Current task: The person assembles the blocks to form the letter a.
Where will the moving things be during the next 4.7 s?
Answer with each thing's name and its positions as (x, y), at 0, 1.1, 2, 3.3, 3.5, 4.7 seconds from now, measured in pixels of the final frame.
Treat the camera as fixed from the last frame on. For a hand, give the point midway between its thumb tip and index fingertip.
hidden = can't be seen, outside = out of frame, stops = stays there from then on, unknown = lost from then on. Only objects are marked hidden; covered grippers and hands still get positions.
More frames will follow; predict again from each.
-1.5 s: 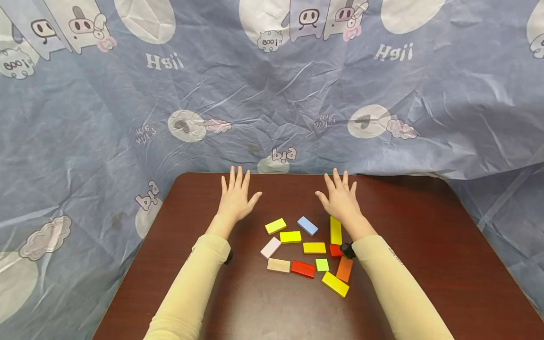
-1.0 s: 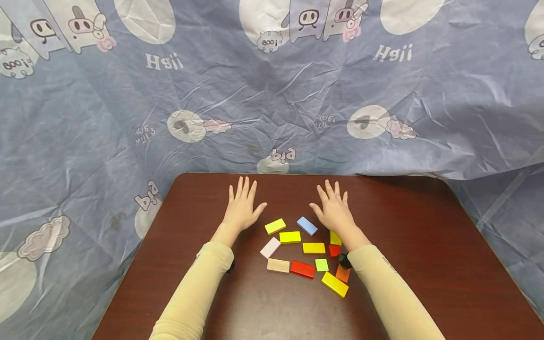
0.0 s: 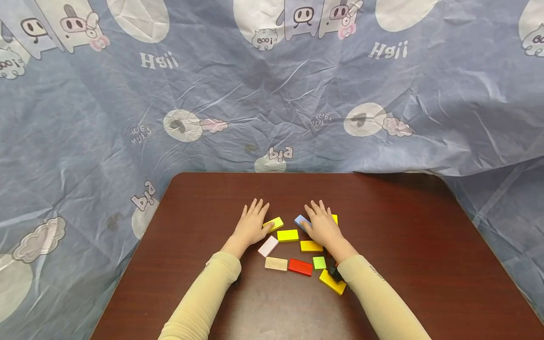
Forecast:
pale yellow block: (275, 224) (277, 220) (280, 212) stops
blue block: (301, 221) (303, 219) (297, 211) stops
right hand: (309, 215) (310, 222) (305, 214) (304, 210) (304, 209) (340, 217)

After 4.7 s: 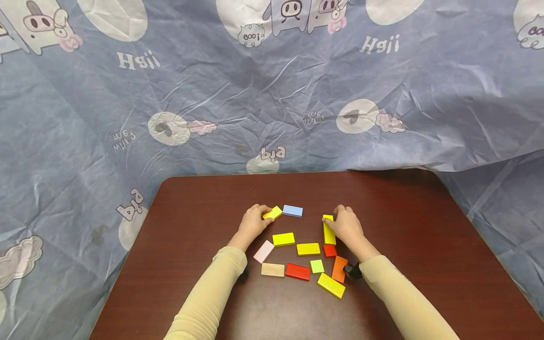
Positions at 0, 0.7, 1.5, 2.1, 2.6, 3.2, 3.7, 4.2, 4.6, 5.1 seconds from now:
long yellow block: (328, 230) (328, 228) (309, 226) stops
left hand: (279, 215) (279, 215) (279, 215) (279, 214) (282, 221) (292, 243) (287, 246) (298, 247) (307, 251) (300, 248)
right hand: (336, 218) (334, 226) (314, 223) stops

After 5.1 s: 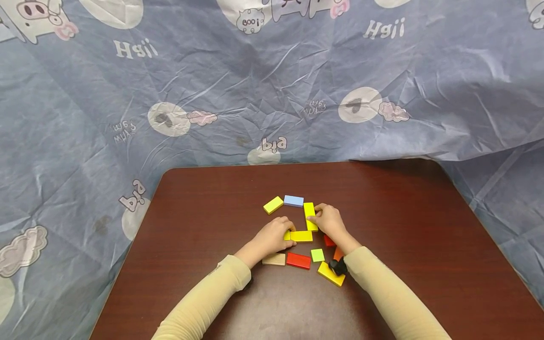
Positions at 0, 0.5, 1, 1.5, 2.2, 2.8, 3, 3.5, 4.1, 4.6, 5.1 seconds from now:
left hand: (301, 239) (298, 238) (296, 238) (297, 238) (287, 239) stops
right hand: (319, 214) (318, 213) (319, 213) (319, 214) (318, 213) (318, 213) (318, 213) (318, 214) (327, 216) (337, 239) (334, 243)

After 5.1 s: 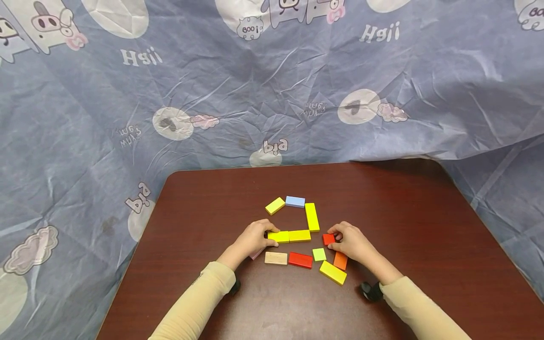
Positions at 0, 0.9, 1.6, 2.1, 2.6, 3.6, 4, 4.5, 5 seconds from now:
small red cube: (328, 239) (316, 236) stops
orange block: (340, 260) (340, 260) (340, 260) (340, 260) (340, 255) (328, 250) (323, 252) stops
small green cube: (319, 255) (319, 255) (319, 255) (319, 255) (319, 255) (317, 254) (312, 255) (309, 254) (308, 254)
right hand: (335, 242) (323, 240) (324, 239) (340, 242) (347, 255) (333, 250) (330, 252) stops

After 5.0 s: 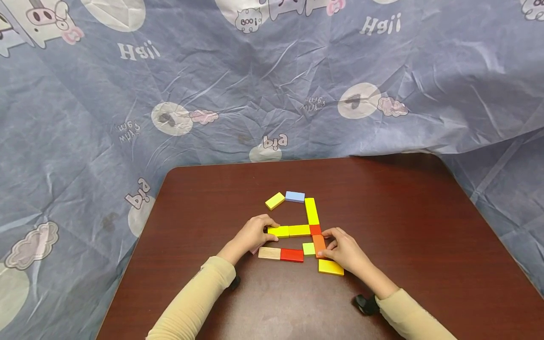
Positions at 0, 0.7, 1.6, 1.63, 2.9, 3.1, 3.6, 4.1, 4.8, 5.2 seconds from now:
long red block: (292, 255) (292, 255) (292, 255) (292, 255) (292, 255) (290, 254) (290, 257) (292, 279) stops
natural wood block: (269, 253) (269, 253) (269, 253) (269, 253) (269, 253) (275, 252) (276, 263) (276, 275) (271, 277) (272, 276)
left hand: (285, 234) (285, 234) (285, 233) (285, 233) (281, 246) (288, 254) (289, 258) (290, 278) (280, 280) (276, 278)
right hand: (326, 246) (325, 245) (322, 233) stops

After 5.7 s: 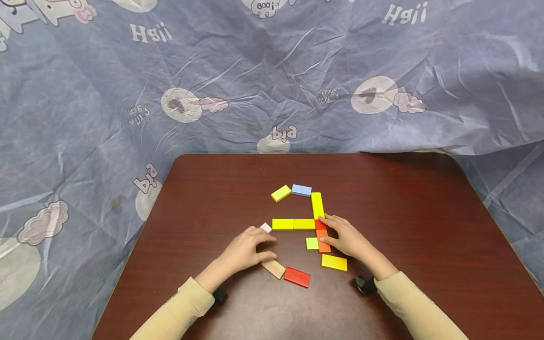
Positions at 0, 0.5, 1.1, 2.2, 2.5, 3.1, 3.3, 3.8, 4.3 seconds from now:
left hand: (281, 249) (265, 234) (267, 237) (271, 252) (277, 267) (275, 262) stops

